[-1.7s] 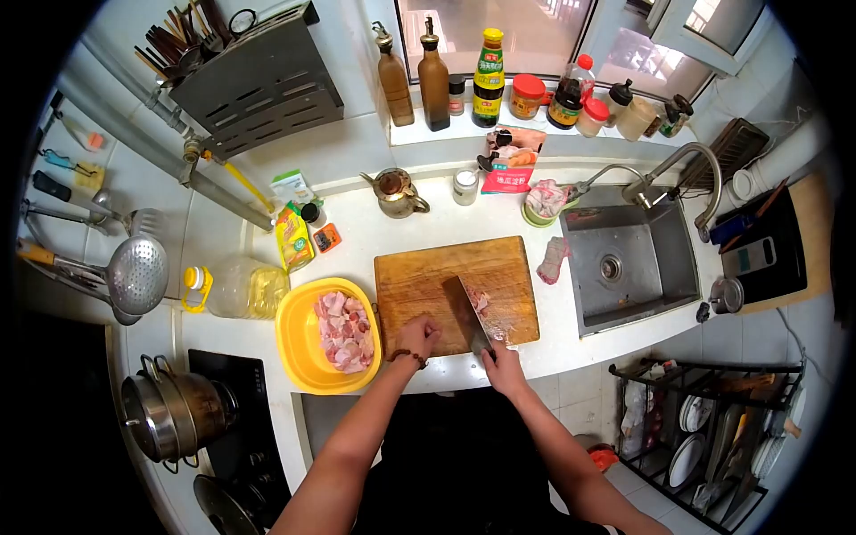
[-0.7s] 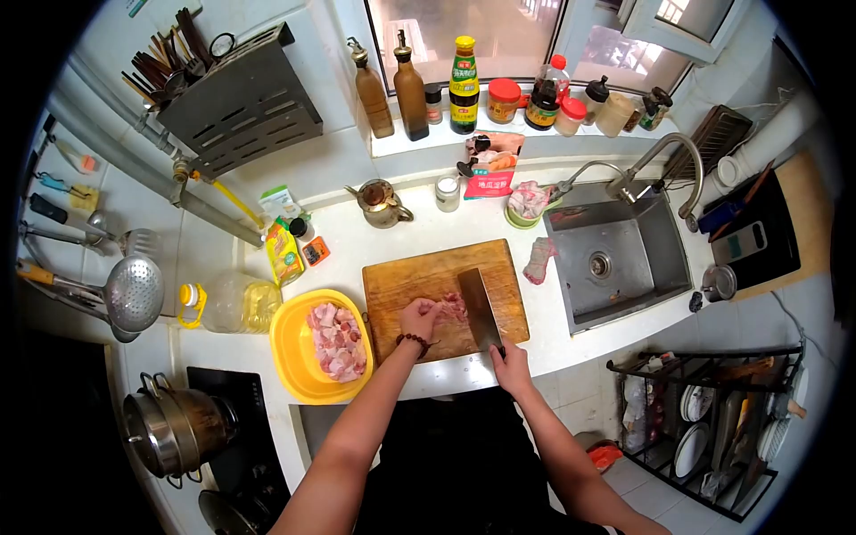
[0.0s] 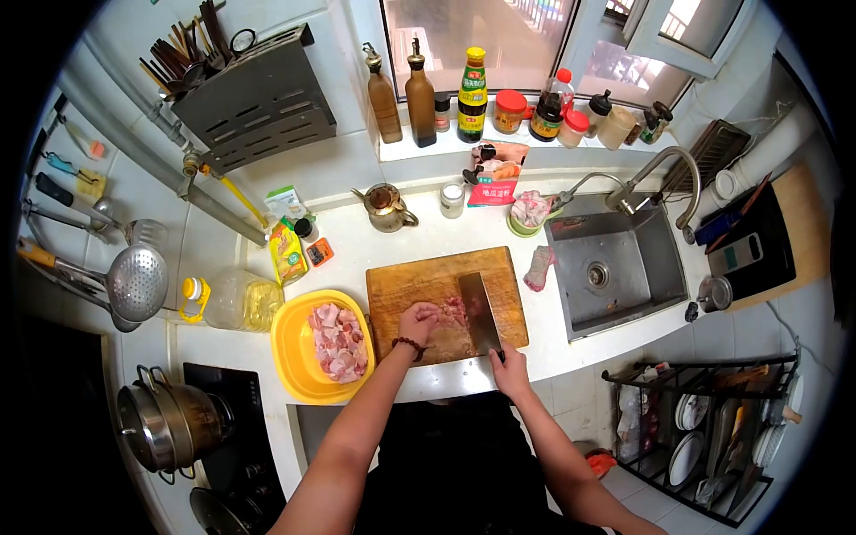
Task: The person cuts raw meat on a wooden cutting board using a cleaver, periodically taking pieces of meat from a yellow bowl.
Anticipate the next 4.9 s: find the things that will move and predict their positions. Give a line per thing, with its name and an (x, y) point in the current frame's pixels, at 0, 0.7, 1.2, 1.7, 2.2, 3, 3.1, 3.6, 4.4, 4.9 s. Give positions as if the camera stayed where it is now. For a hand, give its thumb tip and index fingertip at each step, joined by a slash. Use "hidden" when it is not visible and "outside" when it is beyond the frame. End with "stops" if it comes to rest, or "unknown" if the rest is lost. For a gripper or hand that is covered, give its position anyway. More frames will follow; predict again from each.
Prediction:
steel cleaver with dark handle: (480, 316) (493, 320) (449, 313) (406, 315) (390, 336) (436, 339) (440, 333) (467, 315) (452, 325) (419, 317)
small piece of raw meat: hidden hidden hidden hidden hidden hidden hidden (395, 334) (414, 330) (417, 328)
left hand: (434, 316)/(435, 308) (441, 317)/(436, 309) (382, 331)/(381, 326) (321, 330)/(316, 318) (324, 323)/(319, 308) (335, 323)/(333, 310) (337, 324)/(335, 312) (391, 335)/(392, 324) (414, 327)/(412, 323) (415, 329)/(413, 324)
right hand: (491, 351)/(494, 352) (504, 356)/(507, 357) (467, 351)/(470, 349) (423, 353)/(429, 354) (402, 375)/(408, 380) (442, 376)/(445, 380) (447, 370)/(449, 372) (483, 350)/(485, 349) (463, 365)/(468, 364) (432, 355)/(435, 342)

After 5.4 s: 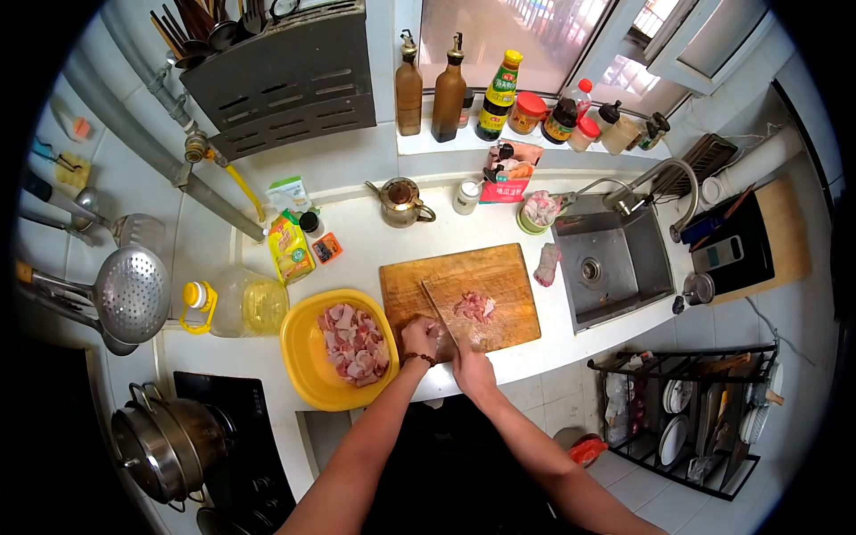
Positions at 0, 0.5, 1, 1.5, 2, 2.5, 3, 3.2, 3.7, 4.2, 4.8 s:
right hand: (458, 355)/(459, 341) (458, 353)/(458, 343) (459, 357)/(461, 350) (460, 359)/(461, 352) (455, 350)/(458, 343) (459, 347)/(459, 336) (462, 353)/(463, 343) (454, 339)/(455, 329) (460, 349)/(460, 342) (460, 346)/(458, 330) (463, 338)/(464, 334)

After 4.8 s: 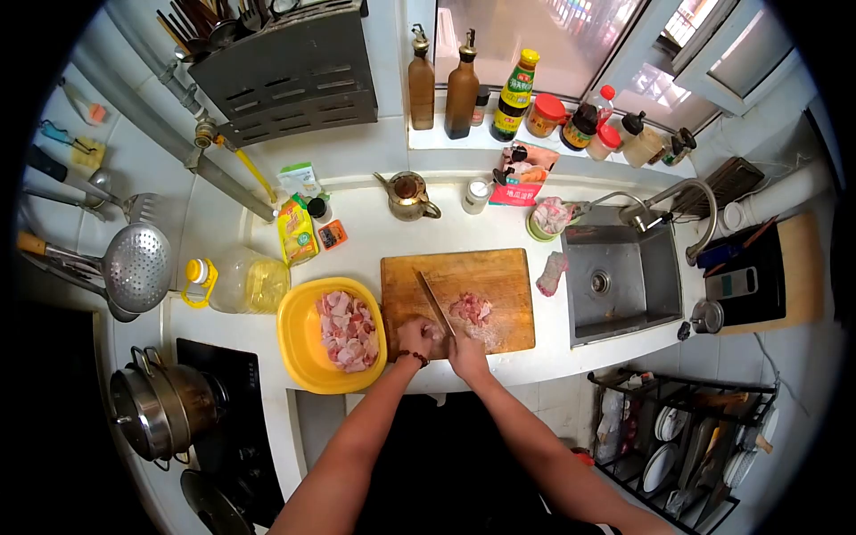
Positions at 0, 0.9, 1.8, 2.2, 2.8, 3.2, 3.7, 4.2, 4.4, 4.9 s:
steel cleaver with dark handle: (436, 305) (464, 308) (448, 307) (456, 305) (456, 305) (458, 307) (461, 310) (457, 318) (454, 315) (447, 313)
left hand: (430, 330)/(431, 325) (436, 334)/(434, 327) (438, 324)/(435, 320) (444, 323)/(442, 315) (444, 321)/(440, 318) (448, 322)/(441, 318) (453, 326)/(449, 322) (445, 329)/(444, 322) (446, 329)/(444, 324) (435, 323)/(435, 319)
right hand: (453, 339)/(454, 335) (476, 342)/(476, 335) (457, 342)/(459, 335) (463, 341)/(466, 336) (464, 340)/(466, 337) (466, 344)/(467, 341) (468, 345)/(473, 346) (468, 354)/(470, 348) (466, 352)/(468, 348) (459, 350)/(460, 344)

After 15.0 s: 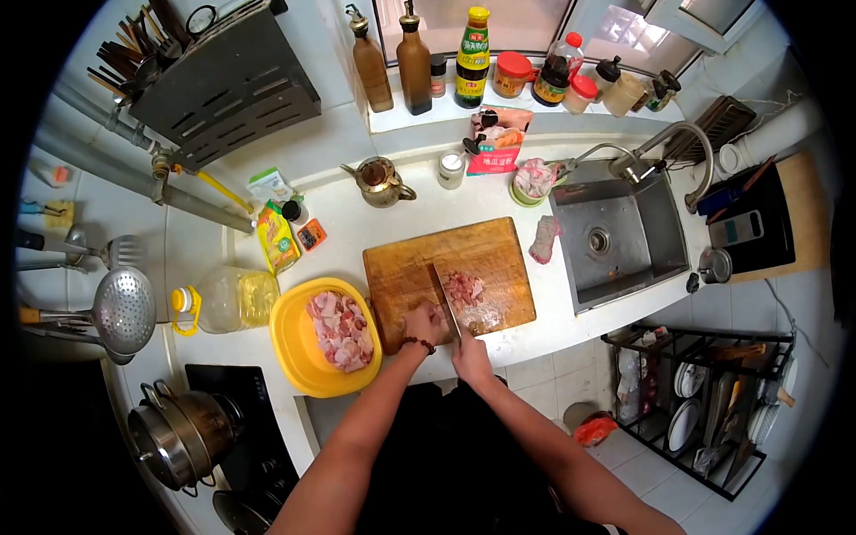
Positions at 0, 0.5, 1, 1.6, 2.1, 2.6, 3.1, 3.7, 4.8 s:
steel cleaver with dark handle: (445, 301) (442, 297) (445, 305) (438, 295) (444, 300) (440, 297) (439, 296) (442, 315) (511, 295)
left hand: (435, 313)/(432, 310) (435, 312)/(433, 309) (435, 314)/(432, 309) (435, 314)/(432, 310) (438, 313)/(433, 311) (437, 314)/(434, 310) (437, 321)/(433, 318) (425, 321)/(421, 317) (453, 314)/(457, 305)
right hand: (456, 339)/(458, 334) (456, 337)/(457, 330) (460, 345)/(462, 335) (459, 334)/(460, 326) (464, 338)/(461, 320) (461, 334)/(459, 314) (459, 331)/(459, 319) (481, 341)/(482, 336) (521, 335)/(521, 331)

